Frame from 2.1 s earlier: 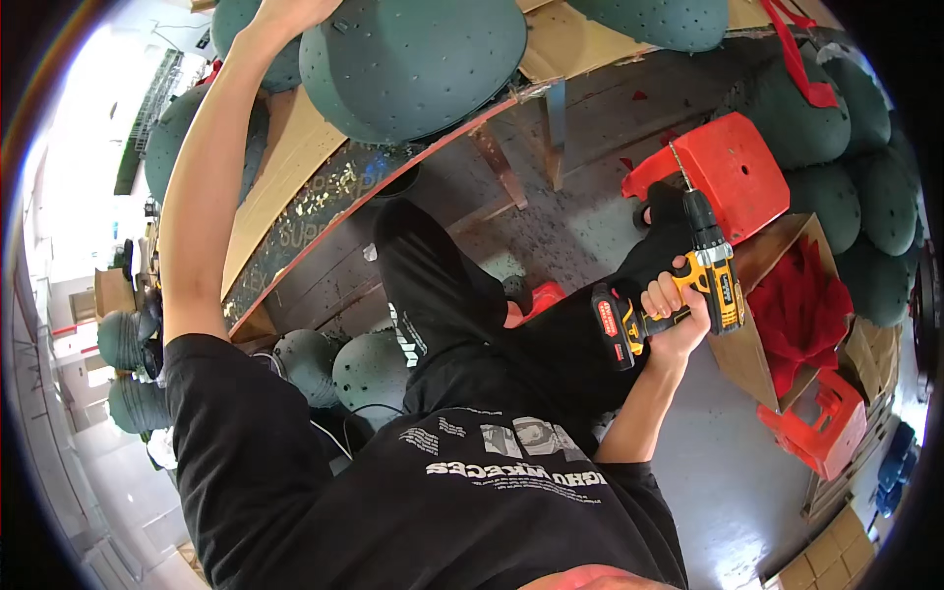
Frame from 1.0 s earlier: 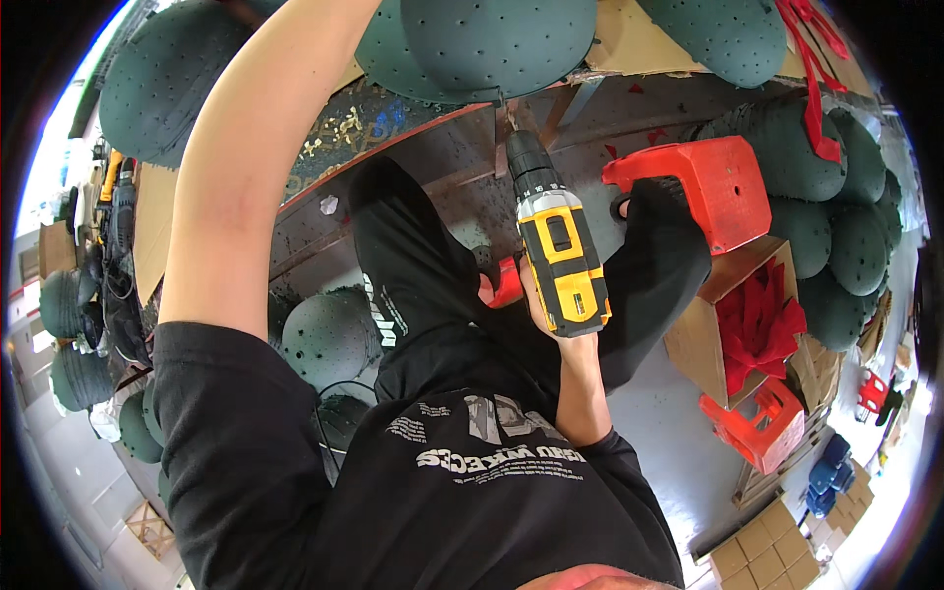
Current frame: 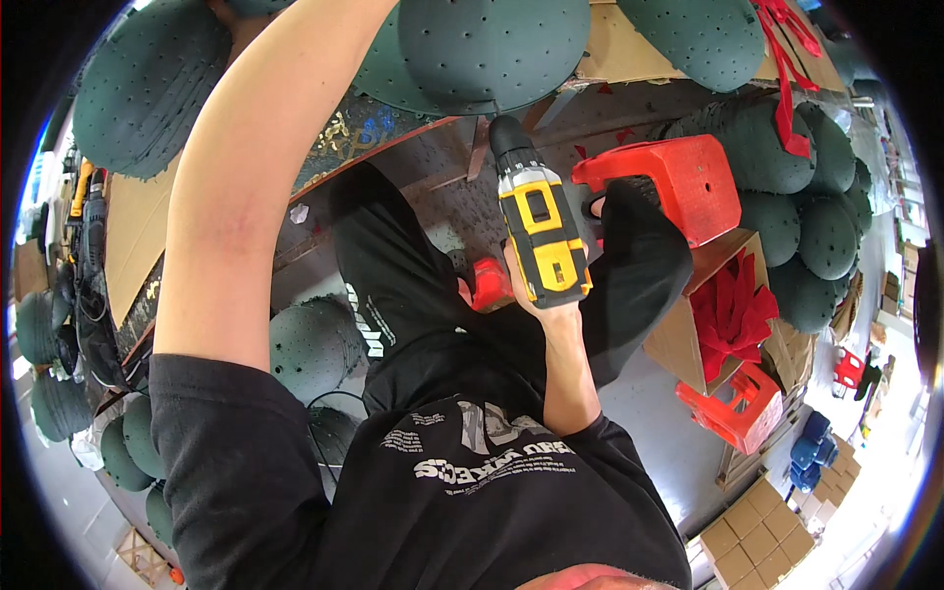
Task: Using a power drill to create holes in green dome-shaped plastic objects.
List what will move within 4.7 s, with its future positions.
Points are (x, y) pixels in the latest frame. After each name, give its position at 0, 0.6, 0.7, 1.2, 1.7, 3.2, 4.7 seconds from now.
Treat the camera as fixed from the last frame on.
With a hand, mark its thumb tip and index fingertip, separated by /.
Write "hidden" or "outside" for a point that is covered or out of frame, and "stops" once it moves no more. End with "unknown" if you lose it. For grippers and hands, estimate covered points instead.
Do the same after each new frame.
yellow and black cordless drill: (541, 229) (672, 236) (684, 225) (684, 200) (703, 166) (686, 273) (585, 249)
green perforated plastic dome: (472, 41) (484, 46) (485, 45) (489, 46) (498, 46) (455, 26) (468, 44)
right hand: (490, 266)/(521, 222) (596, 279)/(599, 255) (609, 277)/(598, 252) (604, 259)/(596, 237) (625, 231)/(642, 187) (663, 281)/(648, 260) (533, 260)/(544, 238)

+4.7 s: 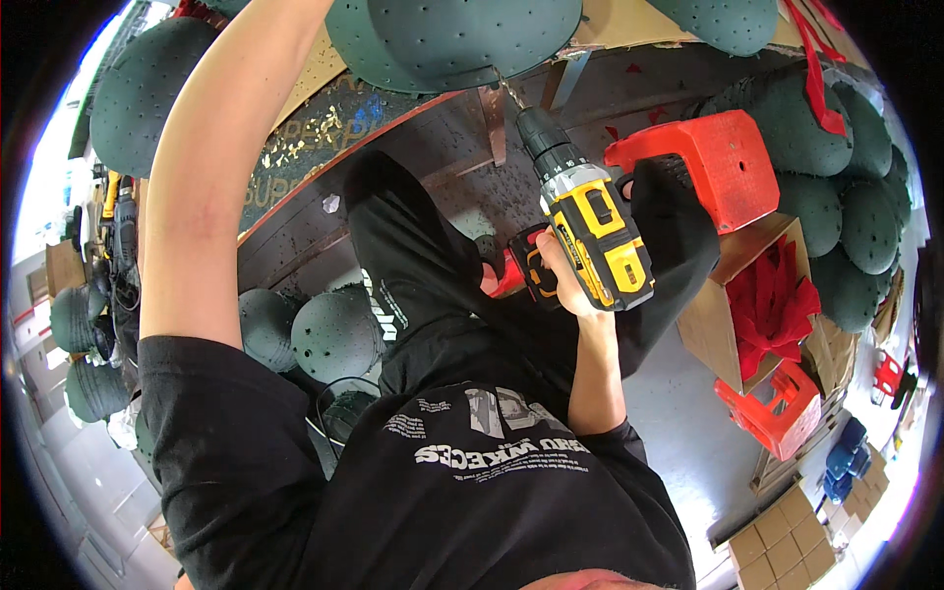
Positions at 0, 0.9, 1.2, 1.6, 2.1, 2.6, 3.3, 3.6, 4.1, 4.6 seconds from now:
yellow and black cordless drill: (593, 229) (537, 174) (568, 209) (691, 231) (708, 130) (719, 120) (602, 8) (674, 40) (708, 259) (703, 261)
green perforated plastic dome: (454, 27) (454, 9) (459, 13) (469, 17) (477, 17) (487, 19) (474, 31) (465, 23) (465, 28) (455, 12)
left hand: outside outside outside outside outside outside outside outside outside (470, 79)/(482, 65)
right hand: (538, 242)/(547, 218) (517, 194)/(526, 167) (537, 222)/(546, 196) (630, 274)/(621, 246) (641, 201)/(628, 181) (643, 199)/(636, 180) (583, 84)/(594, 83) (631, 115)/(638, 116) (680, 277)/(664, 249) (680, 279)/(663, 249)

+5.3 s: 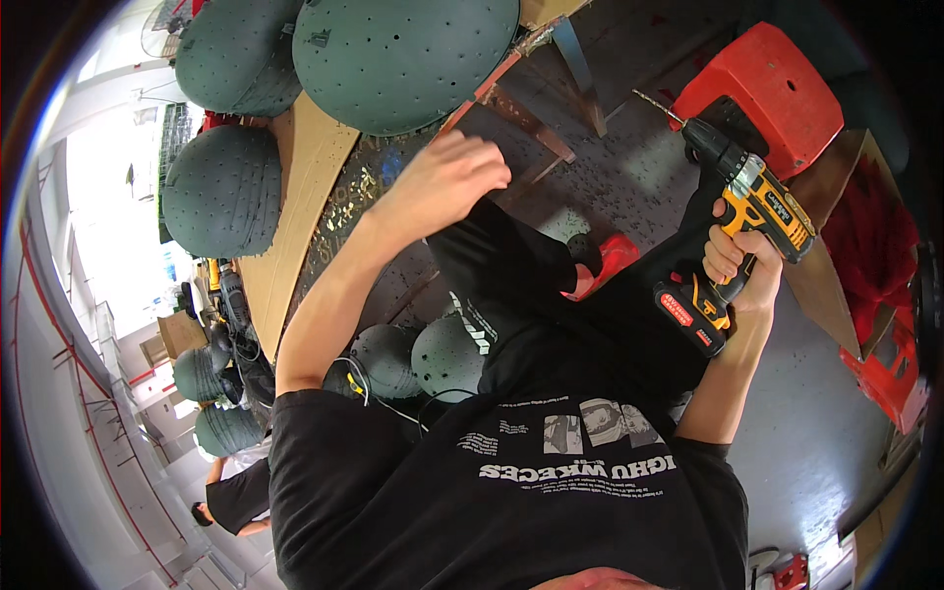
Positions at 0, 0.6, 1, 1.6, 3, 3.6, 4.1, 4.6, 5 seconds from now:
yellow and black cordless drill: (765, 206) (762, 206) (766, 210) (767, 217) (632, 208) (635, 211) (581, 174) (598, 193) (687, 236)
green perforated plastic dome: (406, 47) (409, 42) (404, 31) (422, 45) (441, 62) (444, 65) (446, 60) (433, 55) (431, 48)
left hand: (490, 188)/(500, 178) outside/(299, 4) outside/(281, 9) outside outside outside stops
right hand: (740, 234)/(716, 205) (739, 233)/(715, 206) (747, 237)/(721, 209) (742, 248)/(715, 215) (586, 233)/(580, 211) (585, 232)/(579, 209) (557, 206)/(552, 169) (567, 216)/(559, 193) (637, 258)/(630, 237)

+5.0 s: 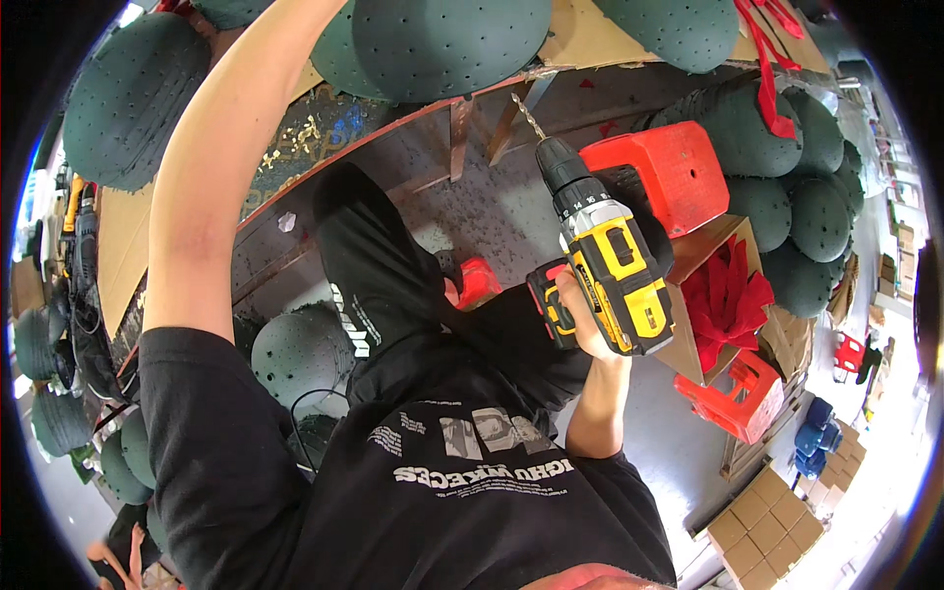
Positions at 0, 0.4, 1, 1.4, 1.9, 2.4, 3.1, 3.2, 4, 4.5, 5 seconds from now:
yellow and black cordless drill: (611, 273) (667, 179) (661, 128) (671, 117) (690, 108) (649, 80) (747, 245) (730, 279) (676, 261) stops
green perforated plastic dome: (434, 34) (439, 24) (446, 30) (447, 36) (456, 37) (446, 32) (440, 24) (449, 27) (479, 16) (488, 18) (430, 18)
left hand: outside outside outside outside outside outside outside outside (466, 100)/(447, 99) (498, 114)/(497, 105) outside
right hand: (560, 283)/(562, 264) (593, 199)/(604, 167) (585, 167)/(589, 142) (594, 160)/(600, 130) (614, 172)/(625, 120) (606, 149)/(616, 109) (685, 266)/(680, 227) (690, 283)/(677, 252) (658, 267)/(643, 246) stops

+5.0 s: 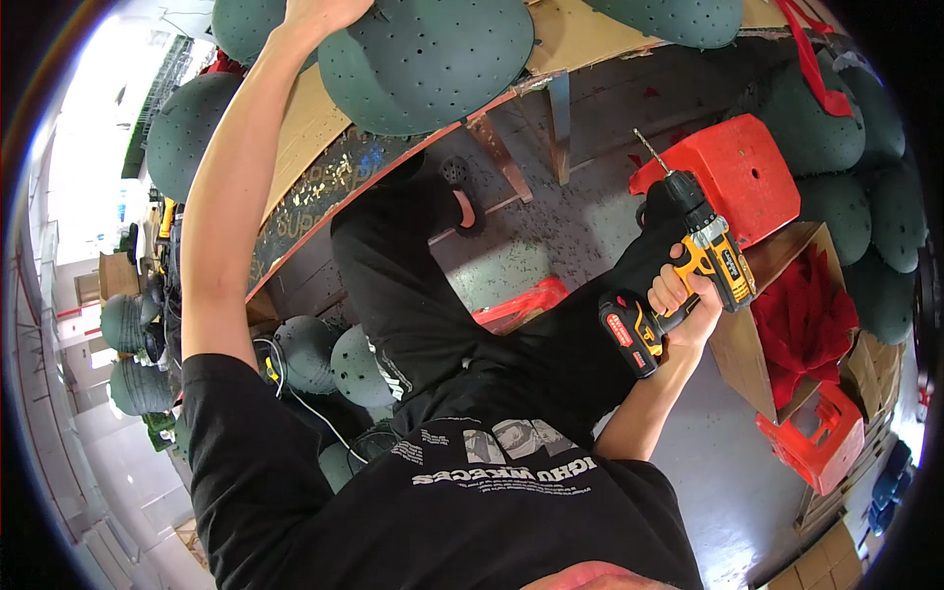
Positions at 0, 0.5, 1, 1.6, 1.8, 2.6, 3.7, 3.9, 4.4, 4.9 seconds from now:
yellow and black cordless drill: (717, 261) (717, 272) (645, 293) (531, 284) (533, 281) (530, 284) (546, 277) (598, 306) (595, 194) (536, 161)
green perforated plastic dome: (426, 53) (428, 57) (429, 70) (445, 80) (451, 79) (453, 82) (452, 79) (460, 78) (457, 71) (465, 72)
right hand: (695, 276)/(677, 251) (697, 285)/(681, 257) (592, 302)/(602, 270) (497, 281)/(497, 264) (502, 281)/(498, 258) (496, 275)/(505, 249) (505, 288)/(510, 265) (538, 308)/(534, 283) (543, 252)/(519, 221) (516, 232)/(472, 211)

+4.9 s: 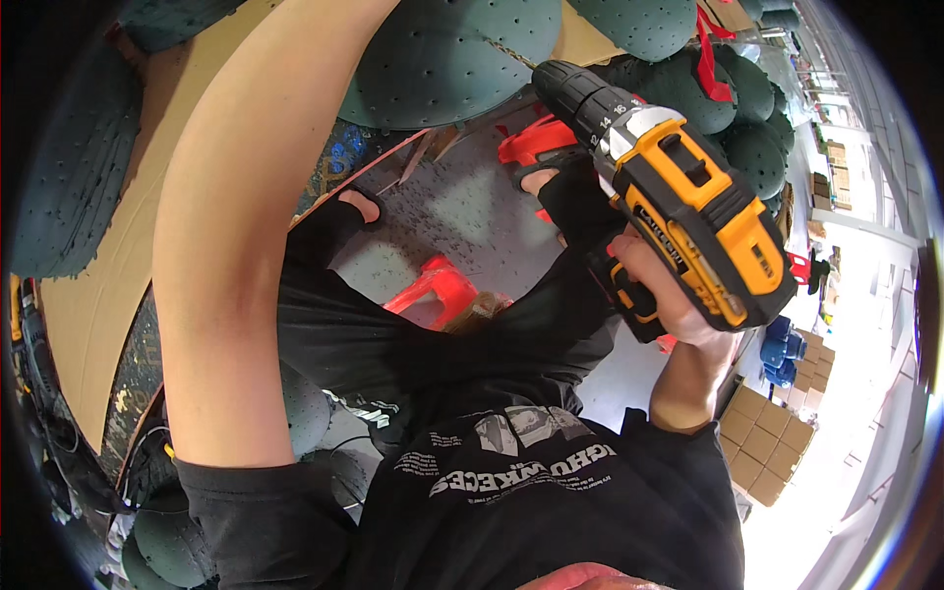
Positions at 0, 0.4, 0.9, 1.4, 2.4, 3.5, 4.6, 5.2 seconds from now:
yellow and black cordless drill: (689, 209) (573, 126) (650, 181) (674, 231) (662, 233) (665, 235) (665, 232) (639, 253)
green perforated plastic dome: (451, 52) (445, 50) (448, 30) (460, 23) (461, 28) (427, 32) (436, 38) (418, 49)
left hand: outside outside outside outside (401, 62)/(436, 33) outside outside outside
right hand: (637, 252)/(613, 237) (589, 186)/(598, 132) (642, 265)/(676, 203) (652, 245)/(638, 227) (655, 246)/(638, 221) (656, 246)/(636, 224) (654, 243)/(636, 220) (605, 274)/(592, 244)

